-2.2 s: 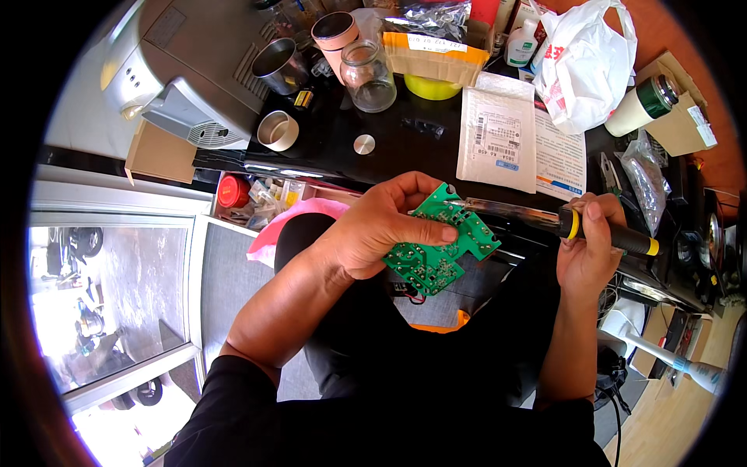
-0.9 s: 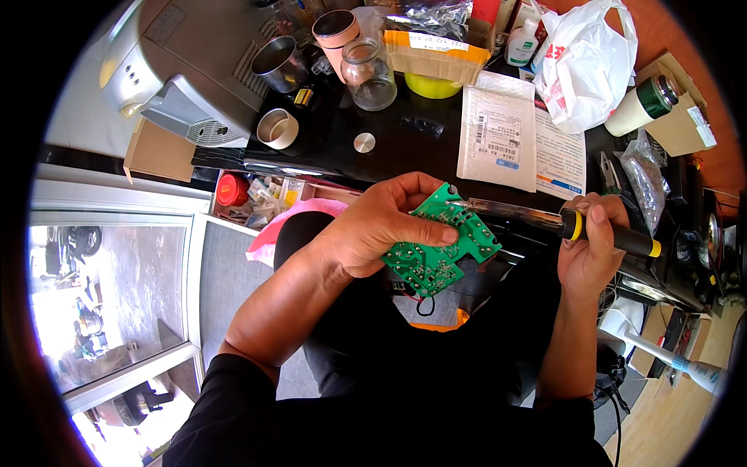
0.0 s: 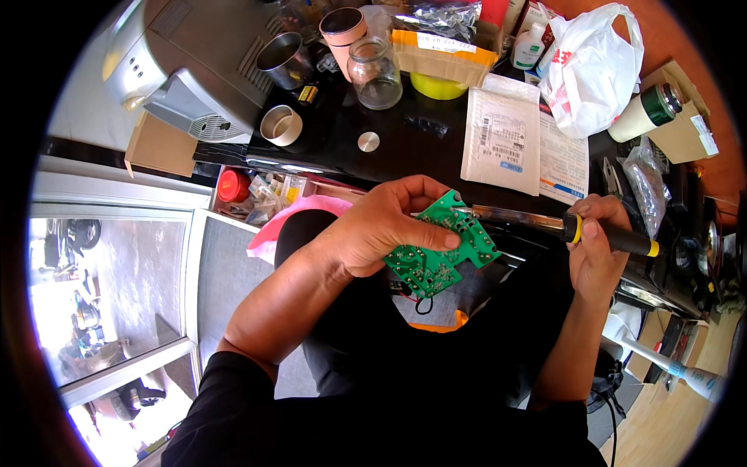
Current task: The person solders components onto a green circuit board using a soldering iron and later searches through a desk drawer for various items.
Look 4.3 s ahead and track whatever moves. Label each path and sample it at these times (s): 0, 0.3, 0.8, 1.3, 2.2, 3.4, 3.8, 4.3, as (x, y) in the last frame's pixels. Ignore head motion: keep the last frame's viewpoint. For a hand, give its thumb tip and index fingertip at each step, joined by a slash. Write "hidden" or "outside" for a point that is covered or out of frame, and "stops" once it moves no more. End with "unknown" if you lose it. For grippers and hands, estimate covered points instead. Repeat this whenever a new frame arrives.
green circuit board: (441, 248) (439, 247) (440, 248) (441, 249) (442, 250) (439, 259) (442, 271) (444, 272)
black and yellow soldering iron: (565, 226) (564, 228) (564, 231) (563, 230) (569, 230) (578, 221) (575, 211) (578, 208)
right hand: (582, 222)/(585, 212) (580, 230)/(586, 215) (582, 234)/(588, 221) (584, 228)/(586, 219) (596, 226)/(593, 218) (620, 208)/(605, 211) (610, 168)/(598, 191) (616, 168)/(600, 190)

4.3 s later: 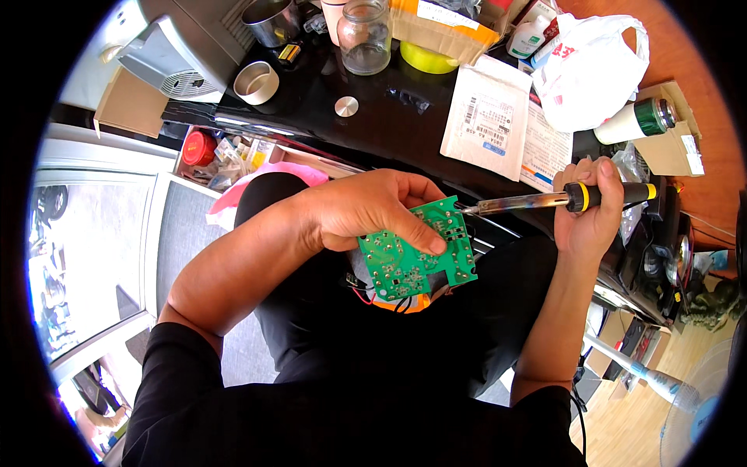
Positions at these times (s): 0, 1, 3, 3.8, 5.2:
left hand: (444, 250)/(455, 216) (444, 218)/(454, 216) unknown

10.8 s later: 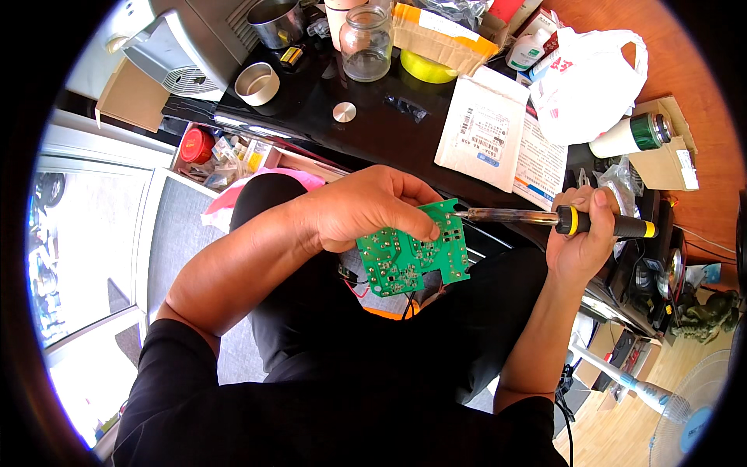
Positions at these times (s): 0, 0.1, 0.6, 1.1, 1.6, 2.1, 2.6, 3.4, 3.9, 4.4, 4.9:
green circuit board: (414, 248) (414, 247) (415, 246) (415, 235) (413, 232) (414, 235) (416, 239) stops
black and yellow soldering iron: (557, 218) (557, 219) (557, 219) (572, 214) (563, 220) stops
right hand: (600, 197)/(584, 208) (599, 197)/(584, 209) (600, 198)/(586, 210) (623, 201)/(602, 210) (610, 199)/(594, 208) (600, 197)/(584, 207) stops

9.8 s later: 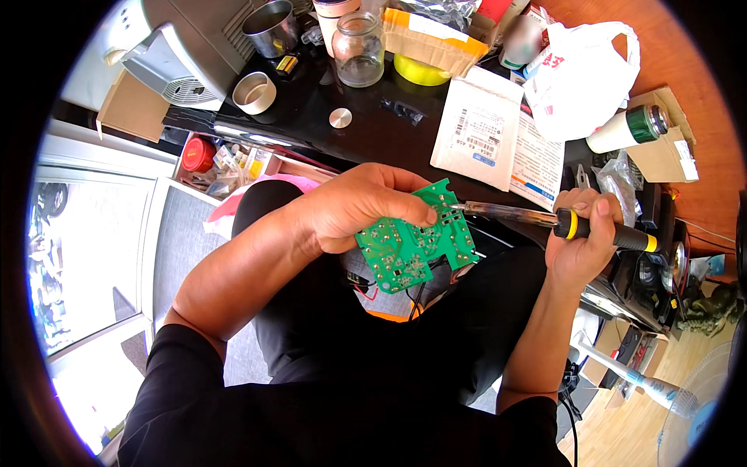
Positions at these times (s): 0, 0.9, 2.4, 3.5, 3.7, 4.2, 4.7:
right hand: (599, 202)/(586, 217) (601, 205)/(587, 219) (602, 207)/(590, 219) (599, 196)/(579, 208) stops

